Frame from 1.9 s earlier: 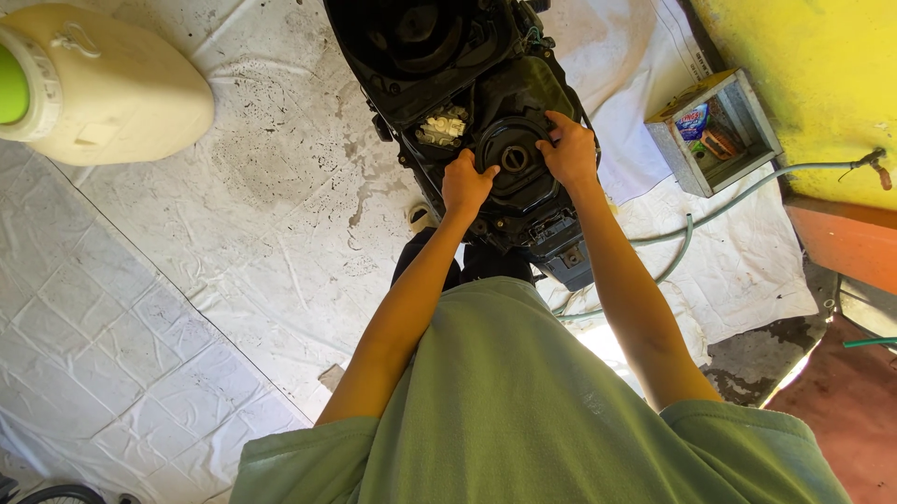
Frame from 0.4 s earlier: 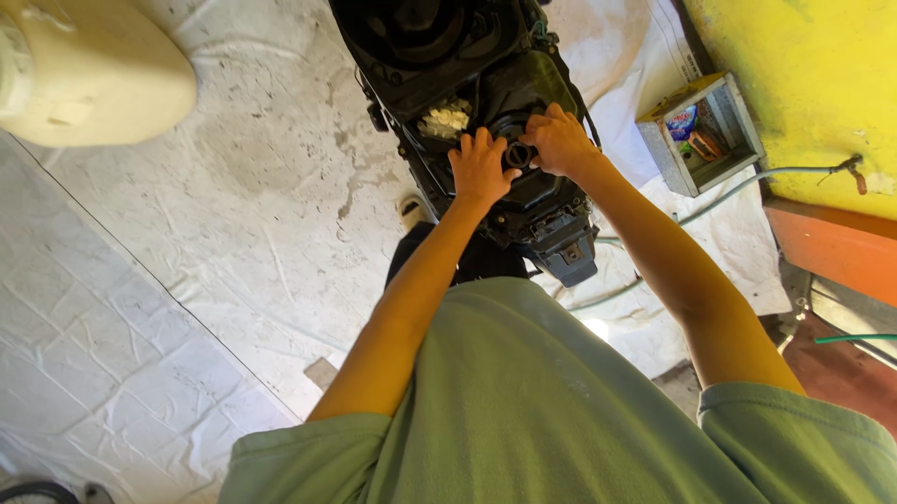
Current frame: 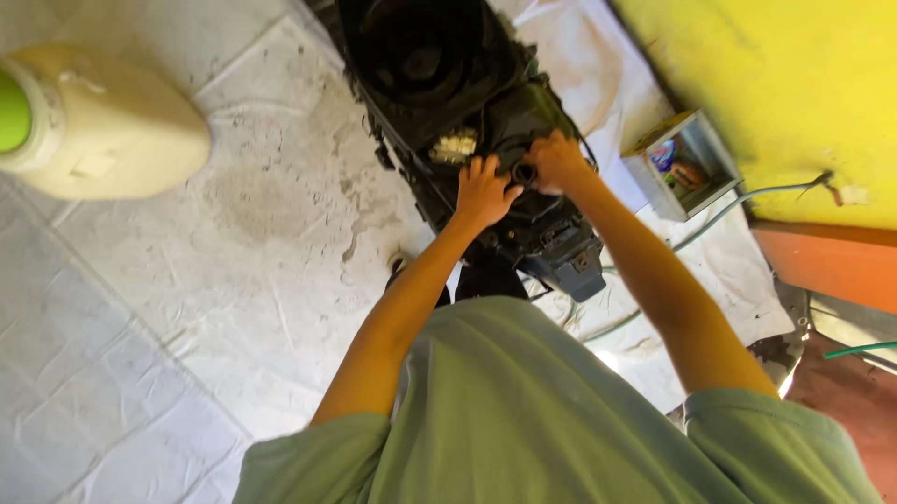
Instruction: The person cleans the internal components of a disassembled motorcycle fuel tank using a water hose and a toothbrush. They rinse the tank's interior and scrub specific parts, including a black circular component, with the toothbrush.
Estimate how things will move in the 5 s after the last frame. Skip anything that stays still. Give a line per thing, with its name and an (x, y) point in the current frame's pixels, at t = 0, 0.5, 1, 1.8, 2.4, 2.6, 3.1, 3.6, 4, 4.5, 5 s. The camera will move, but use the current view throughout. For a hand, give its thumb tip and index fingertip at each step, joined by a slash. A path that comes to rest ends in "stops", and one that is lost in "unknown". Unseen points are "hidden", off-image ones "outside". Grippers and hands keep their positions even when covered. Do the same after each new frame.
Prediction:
pink and white toothbrush: hidden hidden outside outside outside outside outside outside (298, 49) (425, 85) (671, 87)
black rubber fuel filler collar: (523, 172) (642, 76) stops
left hand: (518, 192)/(506, 181) (446, 224)/(437, 222) (235, 174)/(240, 172) (111, 55)/(119, 58) (80, 23)/(75, 20) (60, 15)/(55, 12) (19, 13)/(11, 7) (119, 24)/(131, 21) (180, 6)/(195, 2) outside (597, 1)/(594, 1)
right hand: (536, 187)/(528, 160) (468, 194)/(478, 195) (311, 162)/(324, 161) outside outside outside/(127, 4) outside outside (316, 83)/(322, 88) (424, 114)/(422, 111) (616, 119)/(609, 118)

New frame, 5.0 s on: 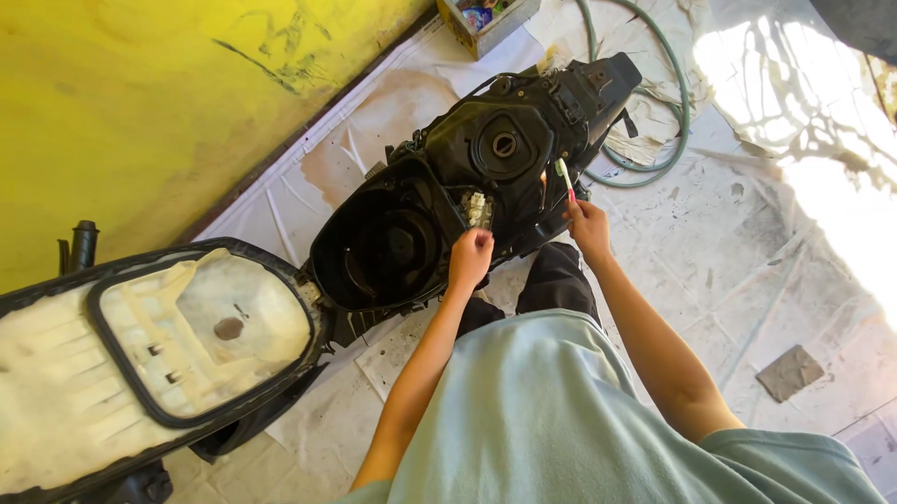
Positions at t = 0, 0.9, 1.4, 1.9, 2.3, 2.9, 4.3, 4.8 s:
pink and white toothbrush: (569, 188) (561, 80) (552, 73) (499, 62) (494, 99) (535, 65) (508, 42) (500, 63)
black rubber fuel filler collar: (503, 144) (482, 163) (439, 118) (435, 133) (452, 146) (476, 140) (480, 128) (470, 120)
left hand: (493, 241)/(490, 240) (480, 137)/(474, 147) (439, 92)/(436, 93) (437, 113)/(414, 111) (446, 139)/(439, 134) (463, 124)/(459, 117) (461, 91)/(458, 86) (447, 91)/(441, 87)
right hand: (573, 203)/(566, 204) (565, 119)/(557, 128) (555, 115)/(549, 123) (509, 103)/(505, 102) (504, 137)/(504, 138) (543, 113)/(541, 117) (513, 94)/(523, 100) (509, 109)/(523, 116)

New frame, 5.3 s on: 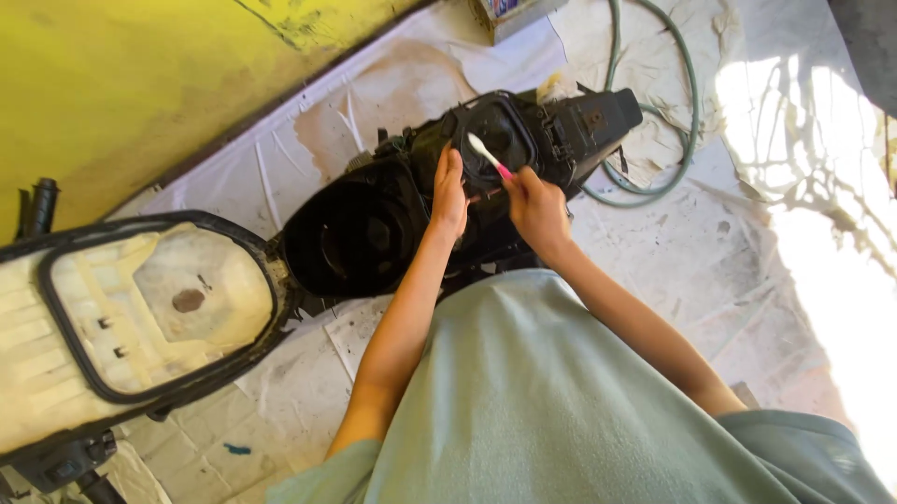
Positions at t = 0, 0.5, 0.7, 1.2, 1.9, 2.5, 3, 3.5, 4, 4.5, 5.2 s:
pink and white toothbrush: (496, 164) (488, 184) (480, 153) (486, 151) (477, 166) (471, 164) (475, 175) (505, 162) (515, 175) (483, 192) (469, 208)
black rubber fuel filler collar: (492, 143) (481, 141) (484, 150) (479, 169) (466, 187) (470, 189) (480, 180) (483, 189) (465, 175) (455, 148) (442, 146)
left hand: (457, 142)/(456, 130) (439, 148)/(451, 136) (451, 155)/(457, 142) (446, 147)/(475, 163) (462, 164)/(470, 180) (447, 170)/(467, 165) (447, 164)/(470, 176) (442, 172)/(470, 182) (423, 165)/(454, 171) (413, 162)/(437, 150) (407, 161)/(425, 156)
right hand: (504, 183)/(519, 193) (496, 202)/(510, 211) (492, 175)/(503, 187) (495, 171)/(508, 182) (494, 175)/(502, 187) (481, 186)/(493, 194) (487, 192)/(499, 202) (511, 181)/(523, 187) (522, 191)/(535, 197) (493, 210)/(506, 218) (481, 221)/(496, 233)

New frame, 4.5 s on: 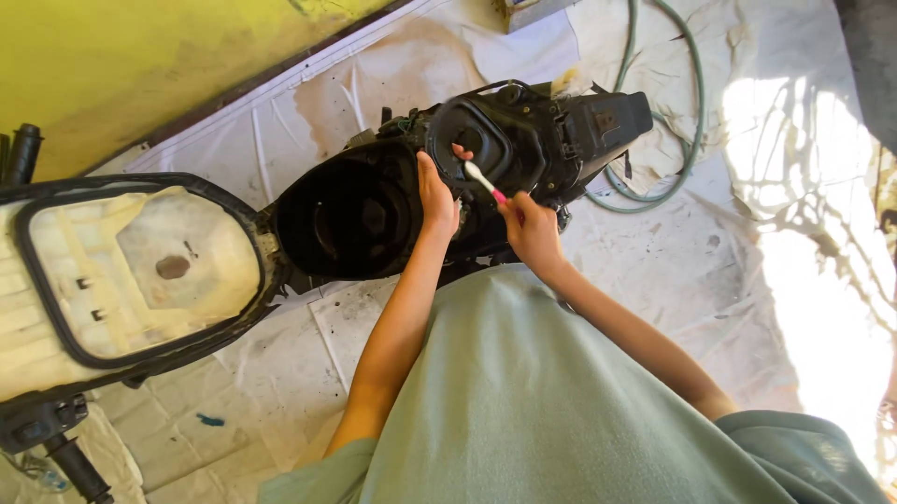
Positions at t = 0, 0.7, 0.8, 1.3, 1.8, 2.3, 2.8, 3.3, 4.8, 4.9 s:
pink and white toothbrush: (492, 189) (477, 204) (488, 199) (492, 190) (474, 199) (503, 172) (476, 195) (482, 195) (466, 199) (489, 183)
black rubber fuel filler collar: (465, 141) (451, 139) (455, 140) (454, 145) (460, 144) (465, 156) (433, 167) (436, 165) (474, 183) (477, 189)
left hand: (421, 153)/(446, 142) (414, 151)/(433, 148) (418, 147)/(433, 148) (412, 158)/(434, 153) (415, 151)/(446, 148) (462, 160)/(478, 157) (456, 171)/(487, 160) (447, 161)/(493, 156) (472, 183)/(488, 183) (476, 188)/(491, 189)
right hand: (500, 208)/(513, 217) (488, 218)/(502, 232) (499, 211)/(514, 229) (500, 208)/(514, 225) (488, 213)/(506, 227) (509, 191)/(524, 204) (488, 211)/(505, 229) (495, 212)/(512, 232) (478, 216)/(491, 227) (500, 202)/(510, 213)

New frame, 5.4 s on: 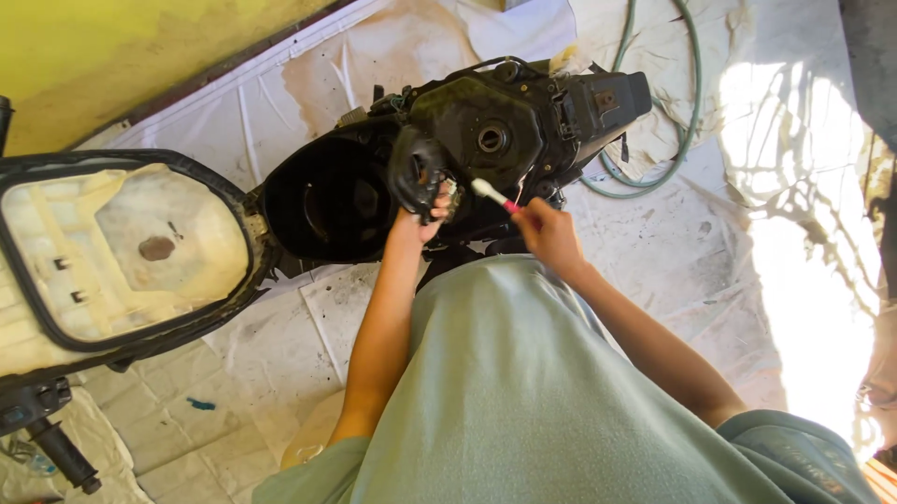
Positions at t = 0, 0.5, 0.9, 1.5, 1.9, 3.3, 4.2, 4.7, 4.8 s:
pink and white toothbrush: (503, 200) (515, 163) (507, 175) (497, 145) (456, 161) (382, 499) outside (394, 445) (422, 404)
black rubber fuel filler collar: (419, 171) (445, 178) (414, 181) (424, 165) (391, 203) outside outside (400, 481) (411, 452)
left hand: (429, 165)/(442, 169) (420, 181)/(422, 183) (386, 181)/(387, 178) (395, 166)/(393, 160) (365, 202)/(364, 197) outside outside (389, 497)/(391, 490) (396, 464)/(399, 458)
right hand: (511, 216)/(523, 221) (527, 182)/(528, 181) (519, 193)/(520, 191) (499, 163)/(502, 168) (469, 177)/(470, 173) (385, 496)/(385, 494) outside (402, 448)/(401, 444) (432, 409)/(430, 404)

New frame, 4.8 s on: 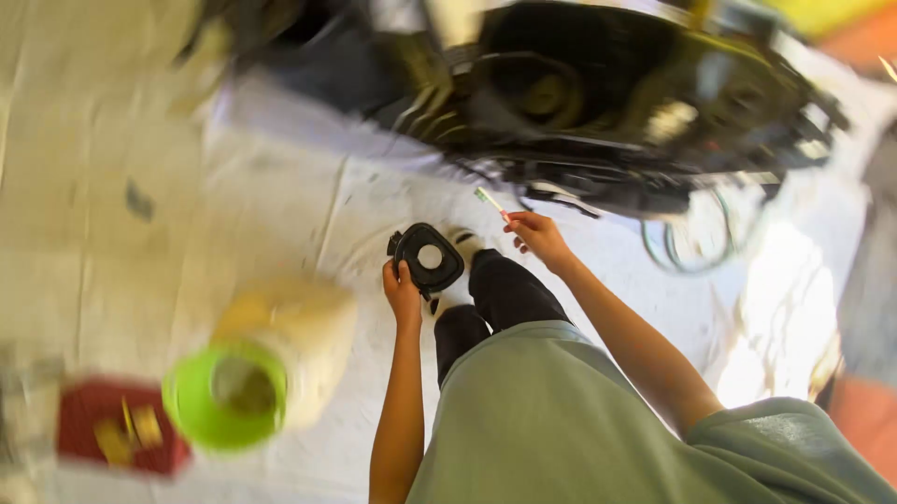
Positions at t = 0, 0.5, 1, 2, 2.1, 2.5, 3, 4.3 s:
pink and white toothbrush: (499, 210) (854, 148) (868, 122) (838, 57) (814, 68) (827, 85) (815, 98) (885, 25)
black rubber fuel filler collar: (429, 258) (670, 202) (720, 154) (729, 130) (726, 126) (740, 120) (736, 115) (736, 113)
left hand: (402, 259)/(403, 256) (654, 187)/(646, 183) (704, 137)/(700, 133) (711, 123)/(700, 120) (707, 122)/(699, 120) (720, 112)/(710, 114) (715, 105)/(706, 105) (718, 102)/(709, 100)
right hand: (514, 223)/(506, 218) (848, 168)/(847, 165) (866, 137)/(851, 151) (864, 52)/(853, 52) (836, 59)/(824, 61) (845, 100)/(840, 87) (828, 118)/(824, 107) (896, 38)/(894, 44)

